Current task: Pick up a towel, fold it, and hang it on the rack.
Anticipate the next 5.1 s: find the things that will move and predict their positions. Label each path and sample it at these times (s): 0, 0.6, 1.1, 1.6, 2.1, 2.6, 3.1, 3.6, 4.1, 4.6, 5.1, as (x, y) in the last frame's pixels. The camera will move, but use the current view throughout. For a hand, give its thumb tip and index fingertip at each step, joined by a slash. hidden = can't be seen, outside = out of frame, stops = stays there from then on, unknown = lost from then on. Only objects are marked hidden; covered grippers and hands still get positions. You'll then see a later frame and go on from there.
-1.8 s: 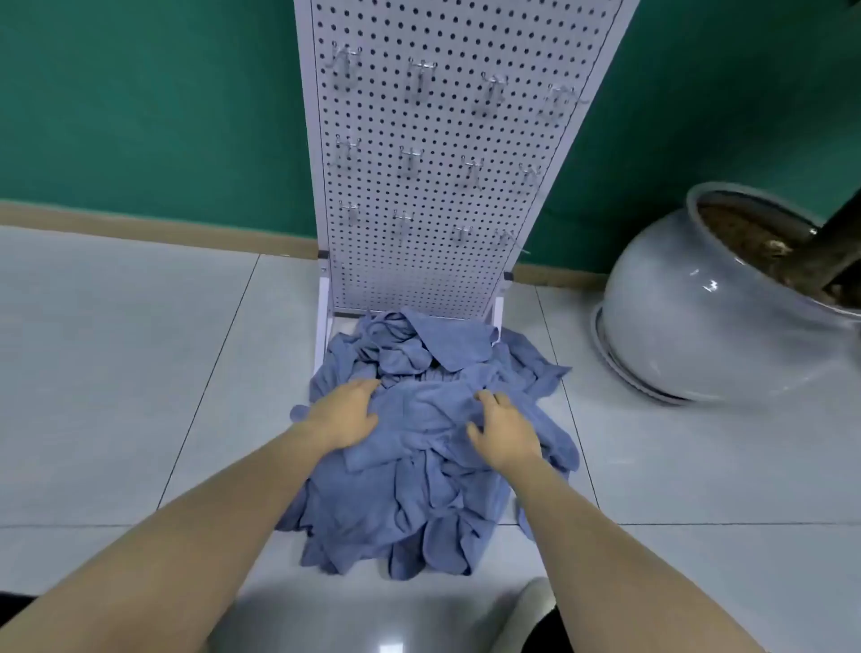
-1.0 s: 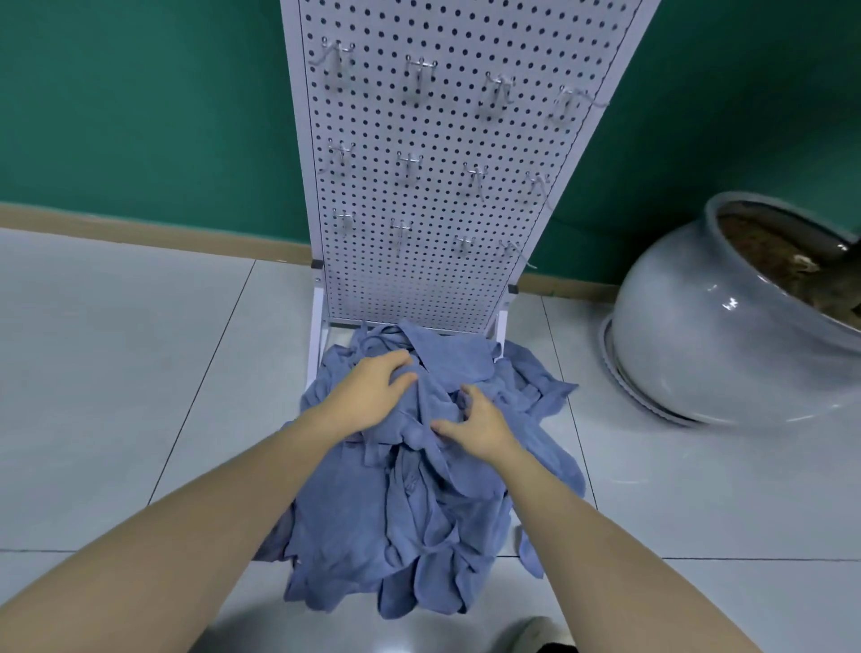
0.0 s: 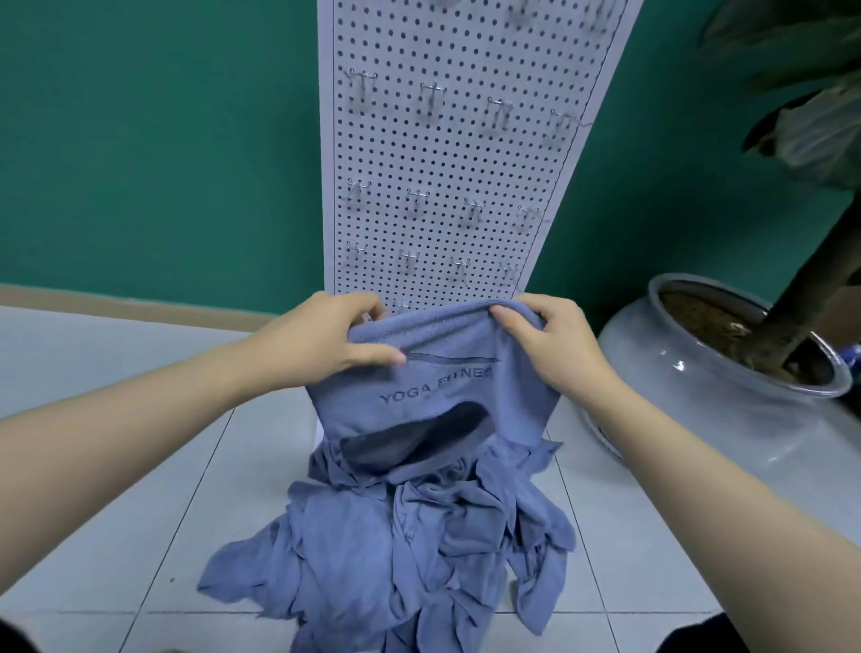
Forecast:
blue towel: (430, 384) (418, 386) (449, 356) (401, 389) (407, 387) (427, 383) (435, 401) (433, 395) (413, 366) (424, 333) (421, 377)
left hand: (402, 352)/(367, 343) (429, 315)/(432, 316) (453, 393)/(457, 384) (413, 324)/(429, 339) (371, 313)/(373, 330) (347, 321)/(353, 333) (327, 347)/(344, 353) (340, 309)/(336, 324) (321, 266)/(326, 291) (323, 248)/(330, 250) (327, 294)/(318, 281)
right hand: (497, 308)/(500, 333) (409, 362)/(424, 354) (474, 265)/(465, 279) (432, 344)/(425, 349) (469, 311)/(453, 329) (514, 304)/(507, 338) (511, 315)/(508, 334) (520, 314)/(520, 337) (530, 311)/(533, 329) (553, 271)/(536, 277) (527, 311)/(546, 315)

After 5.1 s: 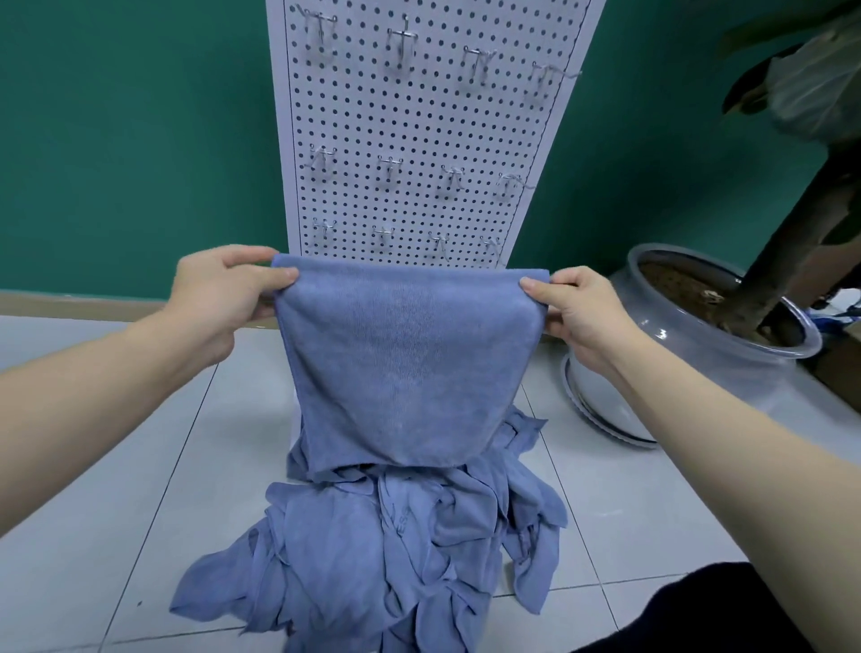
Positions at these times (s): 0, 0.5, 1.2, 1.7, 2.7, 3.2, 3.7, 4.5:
blue towel: (408, 361) (392, 394) (391, 400) (395, 391) (422, 350) (450, 374) (455, 358) (384, 361)
left hand: (294, 273)/(283, 259) (343, 312)/(332, 313) (395, 315)/(389, 313) (394, 323)/(420, 300) (391, 318)/(409, 296) (411, 321)/(439, 299) (401, 309)/(360, 330) (385, 296)/(371, 290)
right hand: (518, 283)/(538, 287) (448, 324)/(452, 328) (408, 320)/(397, 337) (414, 309)/(400, 312) (476, 286)/(467, 305) (485, 263)/(478, 287) (490, 263)/(501, 286) (432, 296)/(421, 304)

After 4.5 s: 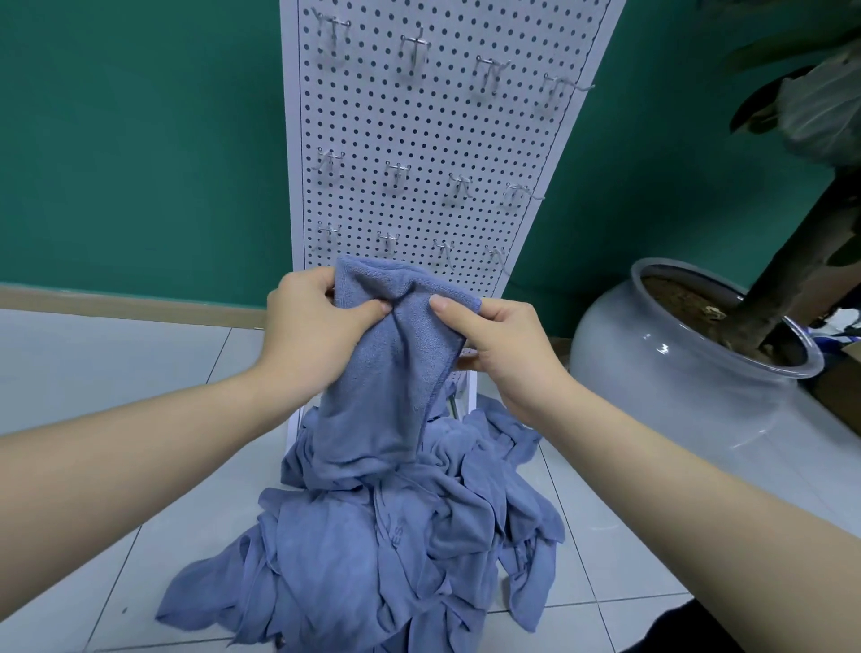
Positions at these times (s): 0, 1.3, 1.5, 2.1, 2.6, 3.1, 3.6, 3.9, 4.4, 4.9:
blue towel: (387, 370) (419, 344) (424, 365) (416, 338) (485, 268) (453, 322) (404, 319) (392, 319) (416, 55) outside
left hand: (391, 304)/(376, 297) (431, 307)/(405, 264) (437, 331)/(427, 293) (441, 347)/(442, 332) (436, 394)/(434, 389) (448, 339)/(451, 322) (437, 289)/(446, 263) (442, 282)/(440, 270) (447, 50)/outside outside
right hand: (438, 305)/(427, 313) (422, 281)/(440, 329) (439, 283)/(448, 313) (434, 268)/(422, 268) (561, 161)/(534, 161) (523, 226)/(514, 228) (448, 317)/(453, 220) (460, 289)/(441, 223) (451, 15)/outside outside

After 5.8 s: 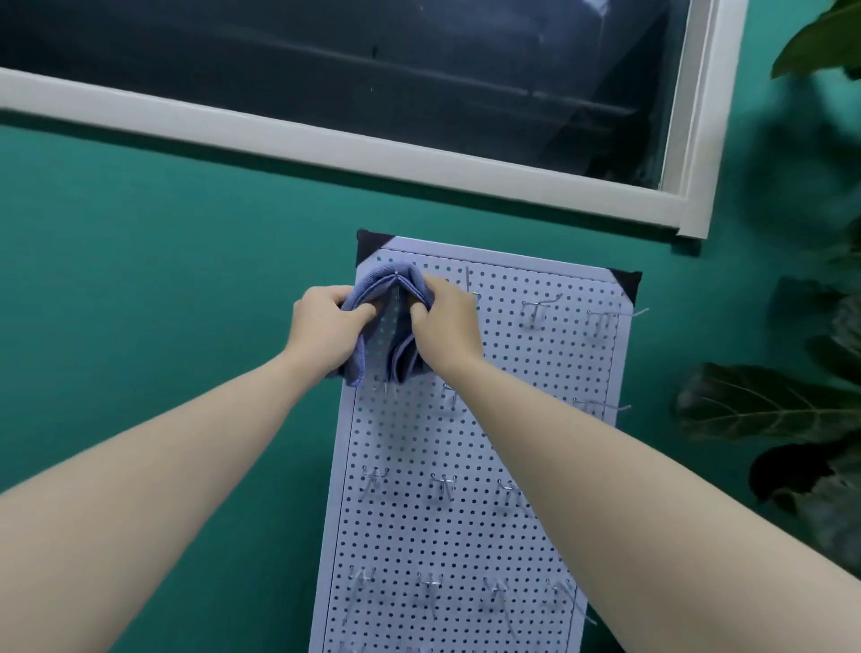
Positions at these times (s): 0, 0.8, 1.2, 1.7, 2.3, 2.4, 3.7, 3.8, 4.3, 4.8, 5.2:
blue towel: (387, 320) (389, 386) hidden hidden hidden hidden hidden hidden hidden hidden hidden
left hand: (369, 307)/(358, 325) outside outside outside outside outside outside outside outside outside outside
right hand: (431, 309)/(409, 311) outside outside outside outside outside outside outside outside outside outside

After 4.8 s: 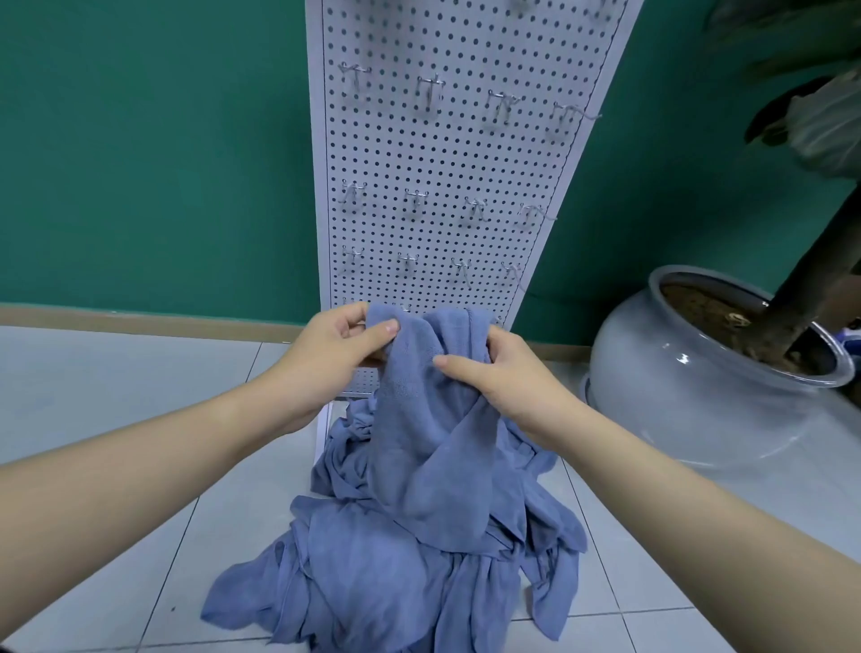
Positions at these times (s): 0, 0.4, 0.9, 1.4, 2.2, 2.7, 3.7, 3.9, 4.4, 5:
blue towel: (433, 424) (439, 412) (433, 436) (436, 404) (415, 419) (440, 408) (422, 454) (416, 431) (435, 445) (438, 440)
left hand: (392, 326)/(404, 332) (426, 350)/(430, 352) (411, 352)/(402, 363) (363, 315)/(364, 328) (431, 365)/(432, 352) (351, 320)/(358, 321) (432, 359)/(429, 378) (423, 353)/(436, 360) (423, 352)/(423, 357) (425, 355)/(432, 372)
right hand: (431, 356)/(438, 348) (450, 386)/(428, 364) (467, 369)/(482, 389) (491, 358)/(484, 355) (429, 363)/(451, 384) (532, 337)/(522, 327) (440, 378)/(424, 364) (429, 357)/(450, 375) (450, 347)/(476, 395) (434, 376)/(446, 392)

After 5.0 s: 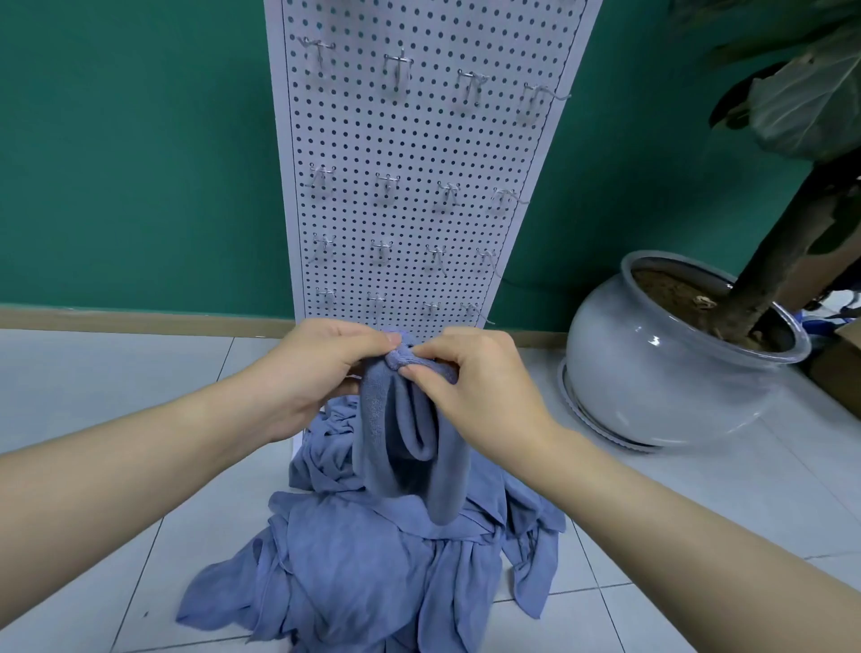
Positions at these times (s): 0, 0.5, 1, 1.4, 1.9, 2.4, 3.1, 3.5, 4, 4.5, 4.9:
blue towel: (410, 424) (412, 400) (410, 421) (419, 349) (423, 377) (411, 344) (386, 350) (389, 323) (382, 408) (382, 420) (381, 436)
left hand: (398, 339)/(405, 357) (392, 324)/(409, 326) (367, 312)/(371, 320) (295, 282)/(292, 288) (306, 266)/(309, 279) (283, 266)/(285, 268) (233, 207)/(241, 243) (261, 240)/(256, 236) (279, 325)/(274, 326) (367, 342)/(354, 349) (393, 349)/(402, 346)
right hand: (407, 360)/(420, 376) (405, 340)/(446, 340) (463, 312)/(459, 317) (540, 301)/(538, 304) (542, 279)/(529, 292) (551, 293)/(546, 290) (531, 282)/(515, 273) (535, 287)/(528, 275) (498, 363)/(515, 375) (428, 366)/(434, 382) (400, 348)/(411, 380)

